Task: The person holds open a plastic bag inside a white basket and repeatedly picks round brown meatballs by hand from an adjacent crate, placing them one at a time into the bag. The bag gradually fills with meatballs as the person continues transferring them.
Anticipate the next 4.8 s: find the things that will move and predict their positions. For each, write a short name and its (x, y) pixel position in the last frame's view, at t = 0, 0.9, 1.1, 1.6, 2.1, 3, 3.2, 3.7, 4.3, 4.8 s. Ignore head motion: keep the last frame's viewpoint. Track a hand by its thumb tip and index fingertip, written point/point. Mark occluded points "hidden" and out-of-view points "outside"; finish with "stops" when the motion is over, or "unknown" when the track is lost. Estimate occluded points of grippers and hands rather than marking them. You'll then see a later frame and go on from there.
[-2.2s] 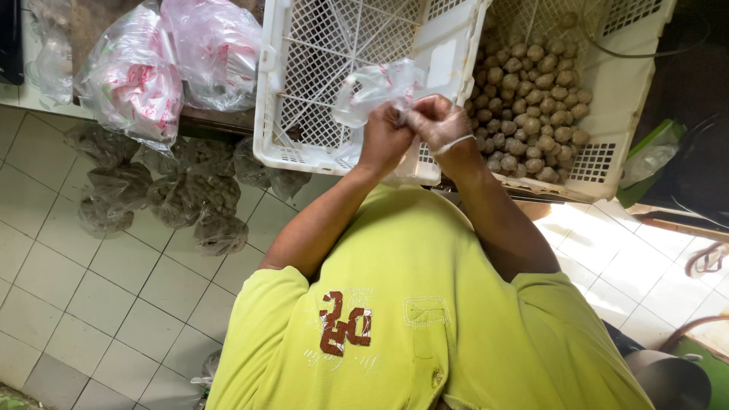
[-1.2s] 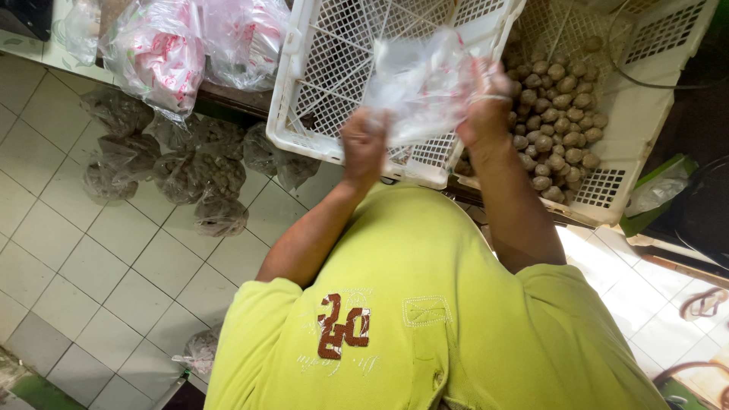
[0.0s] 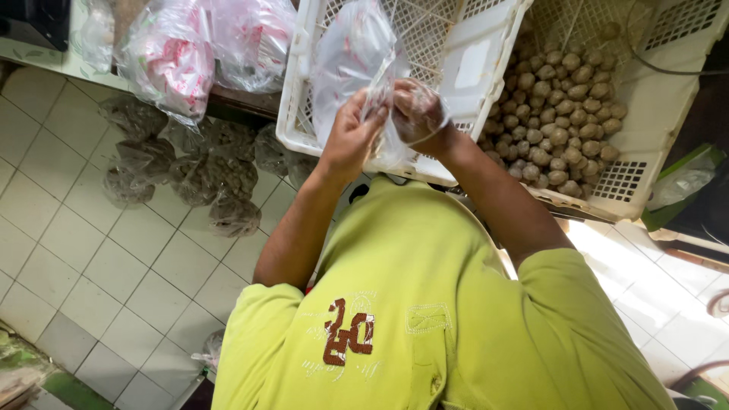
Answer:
clear plastic bag with red print: (359, 74) (392, 111) (390, 110) (386, 109) (382, 110) (389, 107) stops
round brown meatball: hidden hidden hidden hidden hidden hidden (411, 130) (413, 147) stops
left hand: (385, 114)/(390, 97) (366, 110)/(371, 99) (355, 113)/(360, 102) (360, 109)/(363, 93) (375, 105)/(381, 88) (372, 107)/(380, 94) (362, 107)/(372, 96) (362, 108)/(372, 95) (364, 111)/(374, 97) (369, 110)/(379, 100)
right hand: (395, 108)/(386, 105) (424, 150)/(422, 146) (491, 123)/(492, 125) (535, 92)/(536, 103) (422, 143)/(414, 113) (490, 149)/(477, 157) (439, 148)/(441, 123) (505, 131)/(506, 133) (505, 133)/(505, 126) (480, 112)/(482, 95)

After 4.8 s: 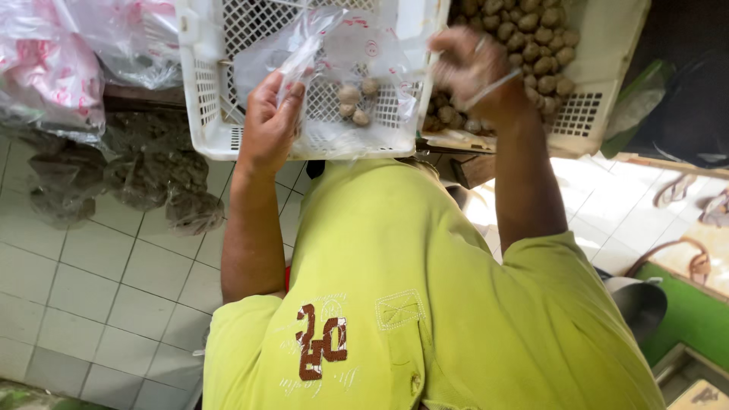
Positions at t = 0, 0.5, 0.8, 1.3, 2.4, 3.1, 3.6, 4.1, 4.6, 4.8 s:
round brown meatball: hidden hidden hidden hidden hidden hidden (487, 86) (366, 58) stops
round brown meatball: hidden hidden hidden hidden hidden hidden hidden hidden (403, 110) (350, 114)
left hand: (303, 86)/(311, 70) (296, 86)/(304, 65) (301, 86)/(310, 72) (292, 86)/(300, 68) (293, 88)/(299, 69) (297, 89)/(304, 70) (306, 91)/(314, 75) (303, 89)/(313, 70) (295, 90)/(304, 74) (288, 89)/(299, 72)
right hand: (428, 66)/(427, 44) (448, 83)/(438, 74) (455, 87)/(457, 83) (461, 69)/(458, 55) (484, 82)/(483, 66) (498, 70)/(501, 55) (477, 96)/(479, 87) (468, 91)/(468, 78) (404, 133)/(391, 103) (454, 48)/(454, 41)

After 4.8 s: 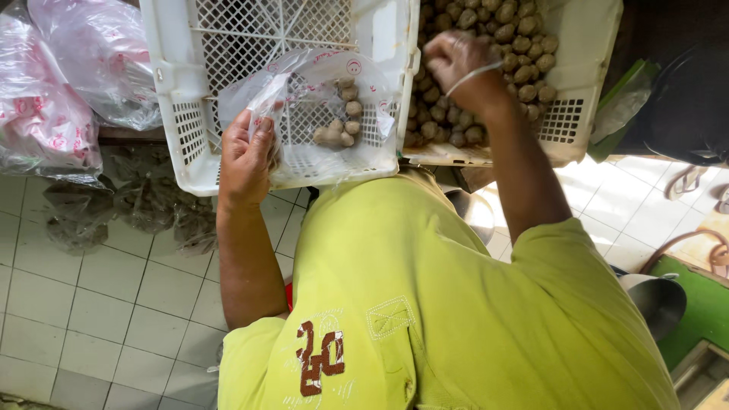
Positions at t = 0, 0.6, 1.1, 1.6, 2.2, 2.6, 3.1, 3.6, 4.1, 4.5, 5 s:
round brown meatball: hidden (399, 122) (332, 127) hidden hidden hidden hidden hidden hidden hidden hidden
round brown meatball: hidden hidden hidden hidden (412, 125) (294, 122) hidden hidden hidden hidden hidden
left hand: (269, 120)/(279, 102) (270, 120)/(279, 104) (283, 118)/(292, 102) (281, 120)/(290, 103) (276, 116)/(285, 100) (268, 115)/(278, 101) (276, 120)/(285, 102) (277, 120)/(285, 102) (287, 122)/(296, 103) (282, 123)/(290, 106) (272, 123)/(282, 105)
right hand: (434, 63)/(434, 56) (411, 137)/(397, 110) (452, 95)/(455, 89) (440, 34)/(437, 18) (412, 136)/(401, 111) (450, 42)/(450, 21) (420, 132)/(417, 119) (477, 57)/(478, 47) (395, 150)/(382, 119) (475, 76)/(480, 67) (394, 124)/(385, 103)

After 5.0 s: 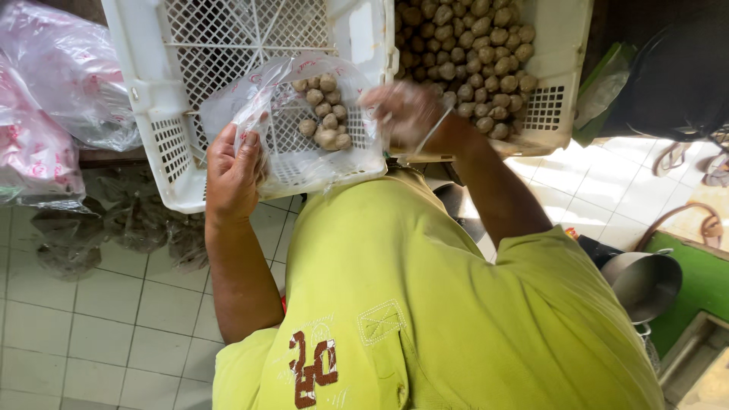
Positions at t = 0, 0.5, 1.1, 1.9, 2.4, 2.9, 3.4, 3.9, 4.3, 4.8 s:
left hand: (255, 133)/(264, 114) (256, 132)/(263, 112) (257, 132)/(266, 114) (243, 139)/(252, 120) (235, 136)/(245, 119) (266, 126)/(271, 116) (264, 125)/(275, 107) (265, 118)/(272, 102) (253, 120)/(264, 105) (254, 125)/(265, 107)
right hand: (380, 125)/(368, 105) (454, 90)/(452, 75) (453, 80)/(442, 79) outside (414, 81)/(421, 50) (448, 91)/(448, 71) (421, 73)/(418, 69) (422, 106)/(420, 84) (432, 86)/(426, 74) (394, 122)/(382, 98)

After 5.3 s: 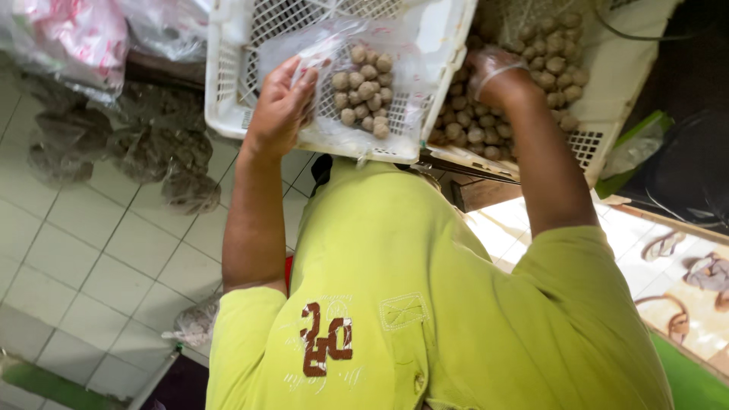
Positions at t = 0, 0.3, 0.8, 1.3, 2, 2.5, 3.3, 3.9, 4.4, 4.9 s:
right hand: (475, 78)/(470, 59) (488, 111)/(490, 103) (495, 60)/(497, 52) (460, 126)/(464, 116) (472, 124)/(453, 104) (404, 144)/(394, 116) (429, 140)/(423, 118) (475, 101)/(480, 97) (462, 60)/(466, 49) (473, 114)/(471, 103)

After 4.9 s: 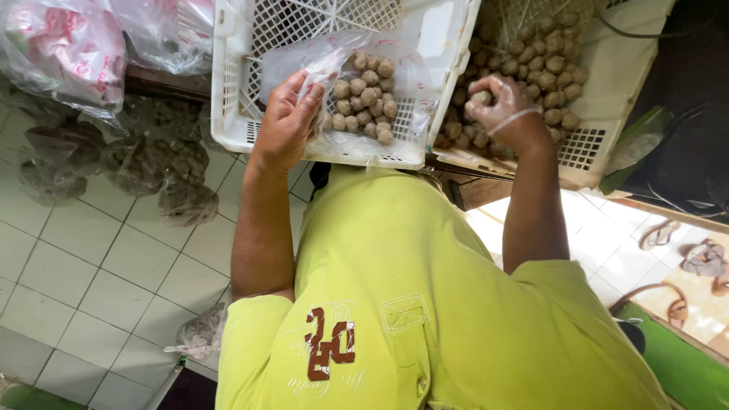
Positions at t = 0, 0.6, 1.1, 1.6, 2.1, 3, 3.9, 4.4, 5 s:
right hand: (474, 115)/(472, 104) (501, 67)/(501, 52) (493, 78)/(494, 75) (456, 138)/(446, 121) (481, 13)/outside (473, 105)/(473, 95) (500, 110)/(496, 104) (407, 142)/(399, 114) (494, 93)/(487, 82)

